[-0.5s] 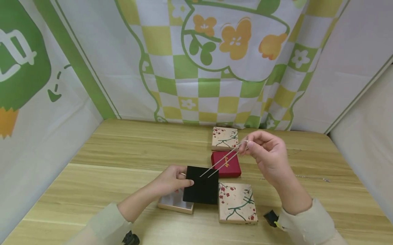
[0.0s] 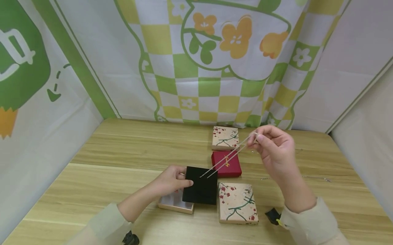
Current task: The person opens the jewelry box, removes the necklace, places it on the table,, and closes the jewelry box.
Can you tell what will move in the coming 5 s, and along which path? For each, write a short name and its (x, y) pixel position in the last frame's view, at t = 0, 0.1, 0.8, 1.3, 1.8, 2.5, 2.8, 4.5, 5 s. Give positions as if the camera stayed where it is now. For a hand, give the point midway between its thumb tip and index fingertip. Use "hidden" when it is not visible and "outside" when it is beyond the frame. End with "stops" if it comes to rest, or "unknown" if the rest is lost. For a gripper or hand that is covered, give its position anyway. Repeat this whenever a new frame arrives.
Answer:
thin silver chain necklace: (231, 155) (232, 155) (236, 151) (253, 153) (261, 153) (280, 173) (285, 186) (306, 198) (308, 198)
left hand: (186, 182) (187, 182) (188, 181) (181, 179) (181, 179) (180, 179) stops
right hand: (250, 137) (252, 136) (262, 130) (279, 126) (280, 132) (296, 154) (301, 166) (332, 196) unknown

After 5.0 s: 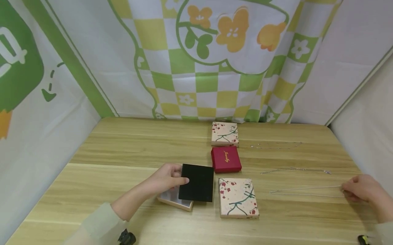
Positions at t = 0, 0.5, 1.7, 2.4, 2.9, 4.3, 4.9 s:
black square foam insert: (196, 182) (193, 182) (175, 175) (164, 177) (162, 177) (178, 168) (199, 158)
beige jewelry box base: (176, 195) (176, 195) (176, 195) (176, 195) (178, 190) (194, 175) (205, 164)
left hand: (177, 178) (174, 177) (159, 172) (150, 174) (147, 170) (155, 166) (178, 156)

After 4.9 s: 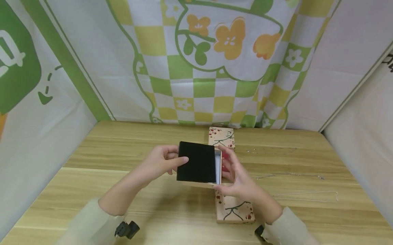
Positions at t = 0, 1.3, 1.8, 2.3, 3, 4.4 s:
black square foam insert: (196, 162) (201, 169) (202, 167) (208, 163) (209, 165) (211, 162)
beige jewelry box base: (202, 168) (202, 170) (204, 169) (208, 164) (209, 166) (211, 163)
left hand: (176, 160) (181, 165) (186, 165) (205, 156) (216, 163) (194, 149)
right hand: (210, 165) (210, 167) (209, 170) (218, 162) (216, 163) (220, 161)

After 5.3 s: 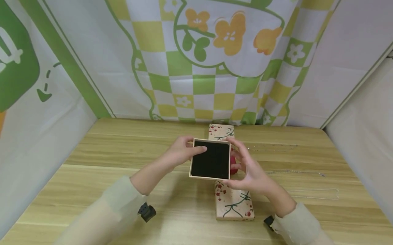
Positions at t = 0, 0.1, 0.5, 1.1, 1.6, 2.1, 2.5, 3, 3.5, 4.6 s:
black square foam insert: (210, 159) (212, 158) (214, 158) (211, 159) (208, 158) (205, 158) (205, 160) (205, 161) (200, 158) (192, 162)
beige jewelry box base: (210, 160) (212, 159) (215, 160) (211, 160) (209, 158) (206, 158) (206, 160) (206, 161) (201, 159) (202, 163)
floral jewelry box lid: (234, 200) (234, 200) (234, 200) (234, 200) (234, 200) (234, 200) (233, 200) (234, 200) (241, 191) (214, 161)
left hand: (196, 143) (196, 142) (193, 154) (191, 157) (188, 156) (186, 156) (185, 157) (186, 158) (181, 157) (186, 161)
right hand: (220, 158) (221, 157) (224, 156) (224, 155) (230, 163) (228, 187) (225, 197) (223, 200) (232, 190) (209, 163)

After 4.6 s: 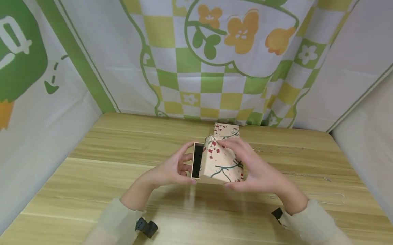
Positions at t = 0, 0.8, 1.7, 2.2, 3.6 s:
beige jewelry box base: (209, 163) (214, 166) (215, 167) (218, 170) (226, 182)
floral jewelry box lid: (222, 161) (220, 163) (216, 163) (219, 167) (226, 178)
left hand: (192, 160) (196, 161) (193, 162) (196, 163) (207, 173)
right hand: (216, 163) (212, 164) (221, 162) (226, 166) (231, 176)

